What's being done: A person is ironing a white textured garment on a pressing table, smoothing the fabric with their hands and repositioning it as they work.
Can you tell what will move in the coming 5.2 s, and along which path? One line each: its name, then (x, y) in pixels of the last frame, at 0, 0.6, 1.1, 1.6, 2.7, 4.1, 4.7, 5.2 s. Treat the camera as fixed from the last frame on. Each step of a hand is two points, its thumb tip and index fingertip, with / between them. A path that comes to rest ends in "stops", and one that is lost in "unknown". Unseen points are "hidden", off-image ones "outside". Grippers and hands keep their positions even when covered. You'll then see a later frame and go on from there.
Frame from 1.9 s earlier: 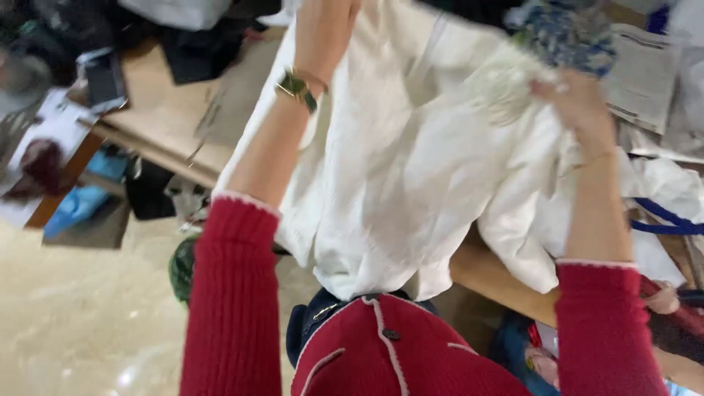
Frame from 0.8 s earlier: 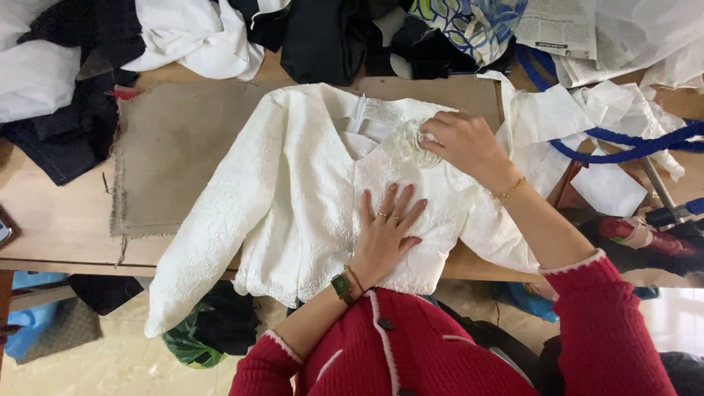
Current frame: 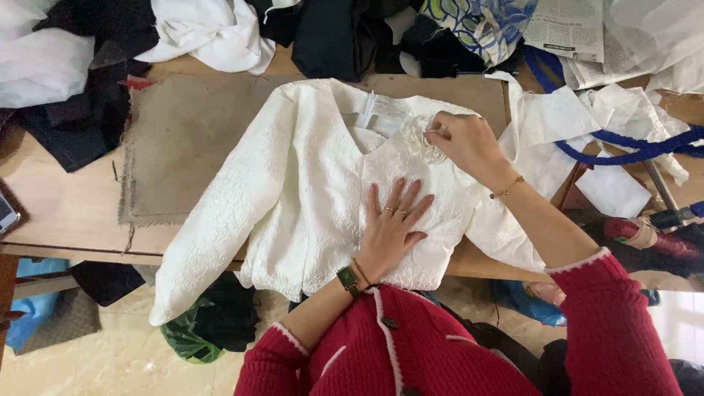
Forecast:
white textured dress: (352, 209) (357, 215) (357, 222) (336, 232) (321, 160) (319, 187) (318, 191) (307, 205)
left hand: (426, 234)/(432, 195) (427, 240)/(431, 204) (273, 262)/(248, 257) (207, 175)/(137, 170) (227, 163)/(195, 149) (272, 290)/(255, 279) (226, 282)/(182, 282) (199, 298)/(197, 297)
right hand: (430, 138)/(435, 133) (459, 125)/(446, 114) (448, 269)/(454, 268) (448, 240)/(449, 230) (418, 71)/(425, 61) (373, 339)/(371, 307) (382, 333)/(383, 311) (389, 292)/(394, 268)

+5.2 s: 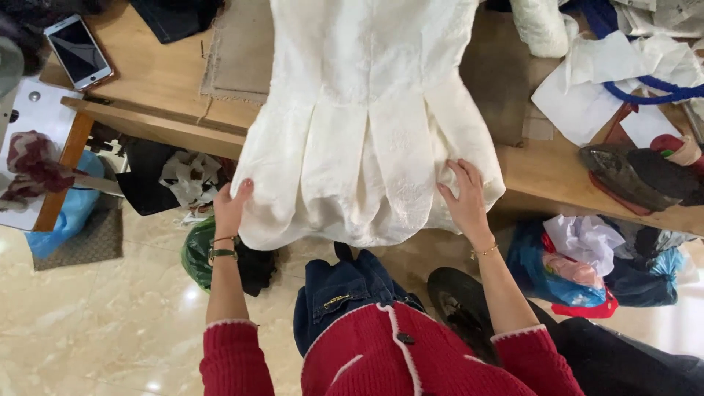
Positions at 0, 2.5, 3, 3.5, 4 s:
white textured dress: (366, 105) (358, 79) (363, 88) (367, 90) (378, 89)
left hand: (254, 179)/(248, 184) (454, 1)/outside (247, 141)/(223, 140) (264, 168)/(257, 165) (242, 215)/(238, 221)
right hand: (439, 183)/(447, 161) (431, 165)/(452, 131) (350, 90)/(357, 44) outside outside

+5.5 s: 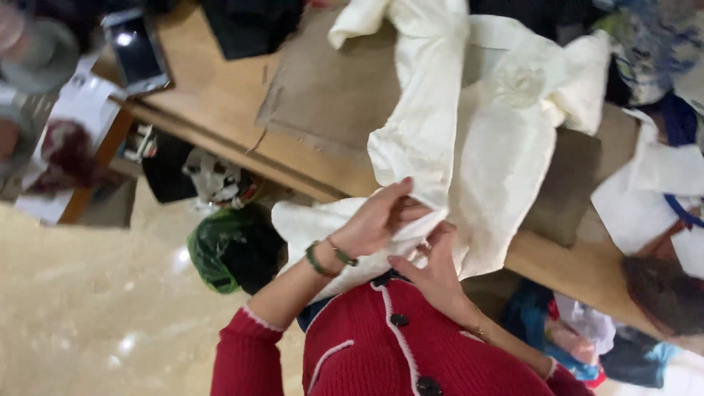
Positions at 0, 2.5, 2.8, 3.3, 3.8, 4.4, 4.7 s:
white textured dress: (451, 154) (497, 31) (465, 48) (452, 55) (461, 96) (461, 90) (457, 92)
left hand: (418, 180)/(420, 193) outside (404, 161)/(403, 152) (438, 137)/(439, 110) (416, 181)/(393, 161) (522, 237)/(534, 200) (510, 234)/(531, 202)
right hand: (388, 257)/(424, 220) outside/(703, 47) (624, 140)/(639, 98) (618, 165)/(617, 177) (609, 235)/(607, 236) (547, 130)/(544, 105) (557, 112)/(549, 113)

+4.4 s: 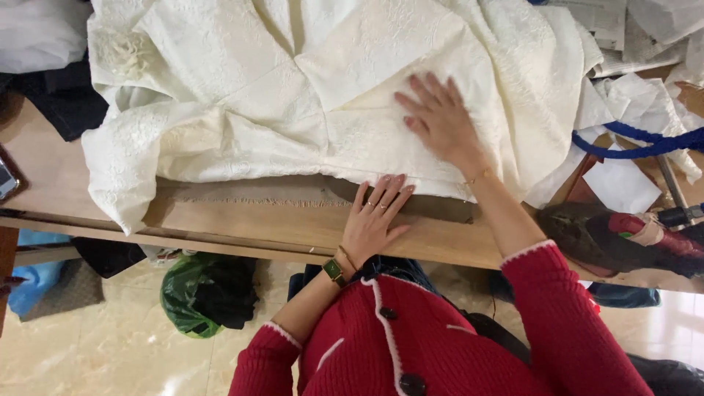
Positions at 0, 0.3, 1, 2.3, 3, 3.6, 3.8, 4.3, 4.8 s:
steam iron with red handle: (625, 240) (625, 240) (625, 240) (625, 240) (625, 240) (608, 251) (565, 244) (497, 187) (461, 145)
left hand: (414, 227)/(412, 188) (408, 224)/(412, 190) (411, 222)/(411, 188) (451, 189)/(461, 172) (446, 188)/(455, 164) (434, 196)/(445, 156) (434, 199)/(445, 155) (424, 209)/(415, 153) (441, 242)/(437, 200)
right hand: (404, 113)/(398, 86) (411, 91)/(412, 90) (410, 64)/(410, 63) (530, 208)/(538, 180) (676, 274)/outside (605, 256)/(619, 239) (567, 239)/(578, 216) (477, 205)/(506, 176) (436, 151)/(468, 122)

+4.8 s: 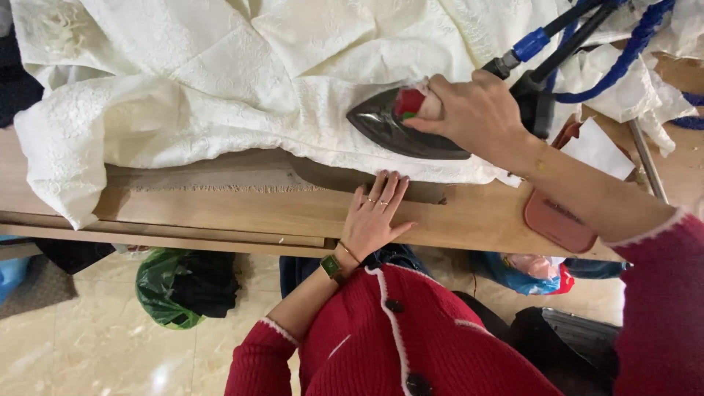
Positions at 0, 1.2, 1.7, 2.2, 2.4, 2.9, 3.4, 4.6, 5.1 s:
white textured dress: (286, 66) (286, 66) (286, 66) (286, 66) (286, 66) (286, 66) (286, 66) (274, 79) (276, 70)
steam iron with red handle: (429, 119) (420, 140) (376, 137) (455, 151) (423, 146) (433, 152) (542, 200) (615, 217) (615, 217)
left hand: (414, 223)/(408, 180) (289, 153)/(282, 128) (286, 149)/(276, 132) (284, 151)/(273, 132) (284, 151)/(273, 131) (283, 149)/(271, 130) (283, 150)/(269, 127) (134, 125)/(122, 115) (173, 80)/(172, 81)
right hand: (404, 126)/(436, 94) (409, 153)/(435, 117) (351, 144)/(378, 111) (436, 154)/(462, 123) (385, 152)/(411, 115) (418, 154)/(445, 123) (546, 181)/(565, 167) (475, 116)/(491, 86) (480, 93)/(501, 83)

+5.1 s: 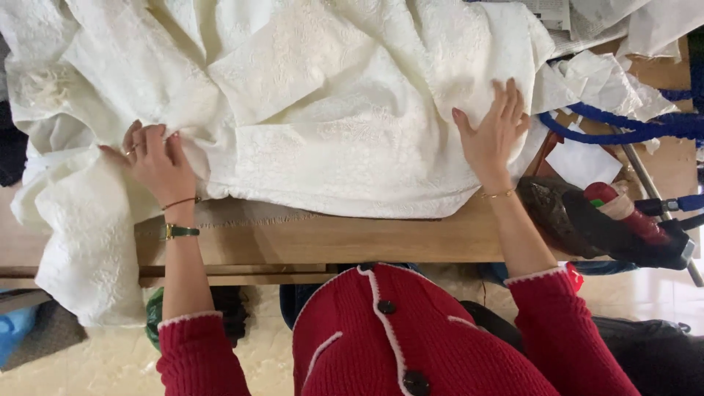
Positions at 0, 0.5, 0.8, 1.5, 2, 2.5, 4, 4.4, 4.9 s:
white textured dress: (264, 105) (273, 94) (274, 90) (274, 74) (260, 77) (258, 78) (268, 87) stops
left hand: (165, 131)/(163, 132) (172, 116)/(159, 120) (102, 120)/(115, 124) (153, 42)/(149, 58) (151, 227)/(81, 271) (22, 121)/(4, 122) (355, 173)/(338, 133) (367, 172)/(354, 134) (399, 197)/(378, 153)
right hand: (459, 113)/(478, 102) (465, 121)/(474, 114) (543, 80)/(537, 100) (476, 62)/(481, 49) (493, 153)/(453, 164) (516, 141)/(504, 157) (481, 172)/(496, 146) (405, 129)/(403, 95) (373, 170)/(362, 138)

